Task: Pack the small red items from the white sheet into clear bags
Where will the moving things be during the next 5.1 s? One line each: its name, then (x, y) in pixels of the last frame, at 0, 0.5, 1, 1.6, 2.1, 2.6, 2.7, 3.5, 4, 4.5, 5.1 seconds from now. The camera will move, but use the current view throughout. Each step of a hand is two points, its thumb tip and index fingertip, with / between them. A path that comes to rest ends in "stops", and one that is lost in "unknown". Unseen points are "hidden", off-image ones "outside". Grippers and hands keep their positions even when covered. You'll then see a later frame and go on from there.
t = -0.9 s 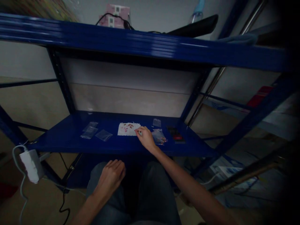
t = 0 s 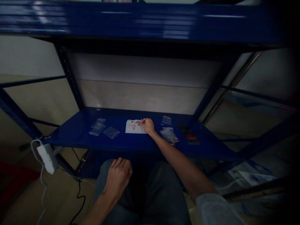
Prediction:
clear zip bag: hidden hidden (122, 162) (125, 166) (127, 166) (128, 167) (127, 166) (126, 164) (128, 172) (129, 174) (139, 195)
small red item: hidden hidden (142, 123) (125, 163) hidden hidden hidden hidden hidden hidden hidden
small red item: hidden hidden hidden hidden hidden (137, 123) (137, 123) (130, 151) hidden hidden hidden
small red item: hidden hidden hidden hidden hidden hidden hidden hidden (140, 121) (141, 122) (142, 184)
left hand: (128, 166)/(129, 170) (124, 162)/(125, 165) (127, 161)/(126, 163) (132, 166)/(132, 164) (136, 165)/(136, 162) (136, 165)/(136, 164) (136, 166)/(136, 164) (137, 164)/(135, 163) (133, 157)/(133, 162) (138, 163)/(135, 165) (152, 204)/(150, 194)
right hand: (140, 123)/(141, 123) (142, 124)/(142, 123) (143, 123)/(143, 123) (126, 163)/(126, 164) (141, 122)/(139, 122) (138, 123)/(138, 123) (138, 122)/(138, 122) (131, 148)/(131, 150) (141, 122)/(139, 121) (138, 124)/(140, 124) (143, 187)/(142, 185)

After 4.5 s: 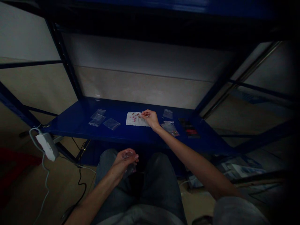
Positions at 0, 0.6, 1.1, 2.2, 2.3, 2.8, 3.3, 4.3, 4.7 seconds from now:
clear zip bag: (130, 164) (140, 188) (144, 192) (146, 163) (146, 161) (143, 161) (146, 166) (150, 185) (149, 183)
small red item: (142, 114) (143, 174) hidden hidden hidden hidden hidden hidden hidden
left hand: (139, 155)/(136, 156) (152, 192)/(149, 182) (151, 184)/(151, 176) (149, 176)/(147, 176) (149, 175)/(147, 175) (148, 174)/(145, 175) (151, 176)/(151, 176) (144, 170)/(143, 175) (142, 166)/(142, 172)
right hand: (140, 116)/(141, 116) (144, 177)/(142, 174) (148, 175)/(144, 178) (149, 175)/(148, 174) (149, 174)/(147, 173) (151, 170)/(149, 163) (151, 168)/(150, 170) (157, 169)/(153, 178) (156, 167)/(152, 177)

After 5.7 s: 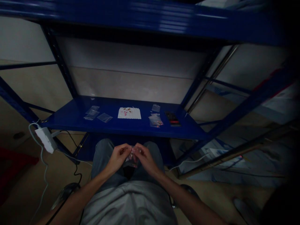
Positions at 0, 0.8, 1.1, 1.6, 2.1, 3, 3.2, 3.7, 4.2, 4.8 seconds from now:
clear zip bag: (131, 157) (137, 156) (159, 117) (157, 118) stops
clear zip bag: (105, 117) (105, 117) (105, 117) (105, 117) (102, 116) (129, 144) (129, 146) hidden hidden hidden
left hand: (132, 148)/(133, 152) (130, 146)/(129, 152) (126, 139)/(127, 146) (130, 143)/(120, 151) (124, 145)/(125, 150) (127, 148)/(131, 136) (125, 148)/(132, 139) (128, 148)/(133, 141) (125, 152)/(131, 149) (123, 148)/(125, 147)
right hand: (134, 148)/(135, 154) (141, 144)/(140, 149) (159, 112)/(158, 115) (143, 110)/(140, 105) (109, 117)/(107, 118) (132, 145)/(130, 145) (132, 148)/(126, 147) (133, 151)/(124, 147) (130, 159)/(121, 156) (132, 146)/(124, 146)

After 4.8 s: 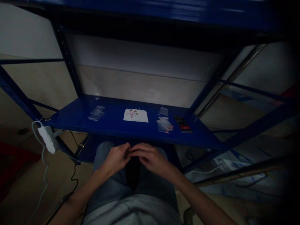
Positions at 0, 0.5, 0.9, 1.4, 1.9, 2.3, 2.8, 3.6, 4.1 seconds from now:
left hand: (129, 155)/(131, 154) (131, 144)/(130, 145) (130, 144)/(129, 144) (127, 142)/(125, 141) (128, 141)/(128, 141) (127, 136)/(126, 138) (129, 141)/(126, 141) (129, 138)/(130, 140) (124, 133)/(125, 136)
right hand: (139, 154)/(131, 153) (132, 115)/(132, 116) (131, 116)/(130, 117) (130, 117)/(130, 117) (127, 123)/(124, 124) (132, 114)/(133, 115) (128, 118)/(128, 118) (137, 111)/(136, 111) (137, 112)/(137, 113)

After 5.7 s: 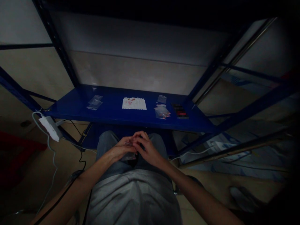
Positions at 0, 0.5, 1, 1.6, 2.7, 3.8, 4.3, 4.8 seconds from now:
clear zip bag: (130, 152) (133, 143) (137, 137) (135, 142) (135, 146) (162, 112) stops
clear zip bag: (95, 103) (95, 103) (95, 103) (95, 103) (95, 103) (95, 103) (95, 100) (107, 89)
left hand: (139, 150)/(139, 143) (142, 149)/(141, 140) (143, 146)/(142, 140) (134, 133)/(135, 139) (136, 136)/(137, 140) (131, 130)/(127, 139) (129, 138)/(130, 140) (126, 134)/(127, 137)
right hand: (136, 143)/(133, 145) (141, 134)/(141, 137) (146, 132)/(146, 134) (143, 134)/(142, 138) (138, 136)/(138, 142) (154, 101)/(152, 96) (98, 100)/(95, 98) (106, 93)/(105, 89)

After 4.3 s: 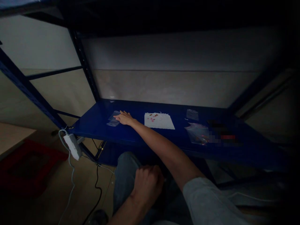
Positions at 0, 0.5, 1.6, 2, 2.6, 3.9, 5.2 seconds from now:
clear zip bag: (114, 117) (127, 107) (177, 180) (176, 186) (176, 189) hidden (149, 165)
left hand: (157, 175)/(159, 179) (153, 169)/(154, 173) (163, 174)/(162, 167) (168, 181)/(168, 171) (170, 181)/(169, 184) (167, 190)/(174, 189) (157, 161)/(157, 157)
right hand: (117, 118)/(114, 116) (126, 111)/(125, 107) (184, 179)/(178, 182) (177, 185)/(179, 187) (175, 184)/(177, 189) (178, 201)/(166, 196) (155, 120)/(154, 120)

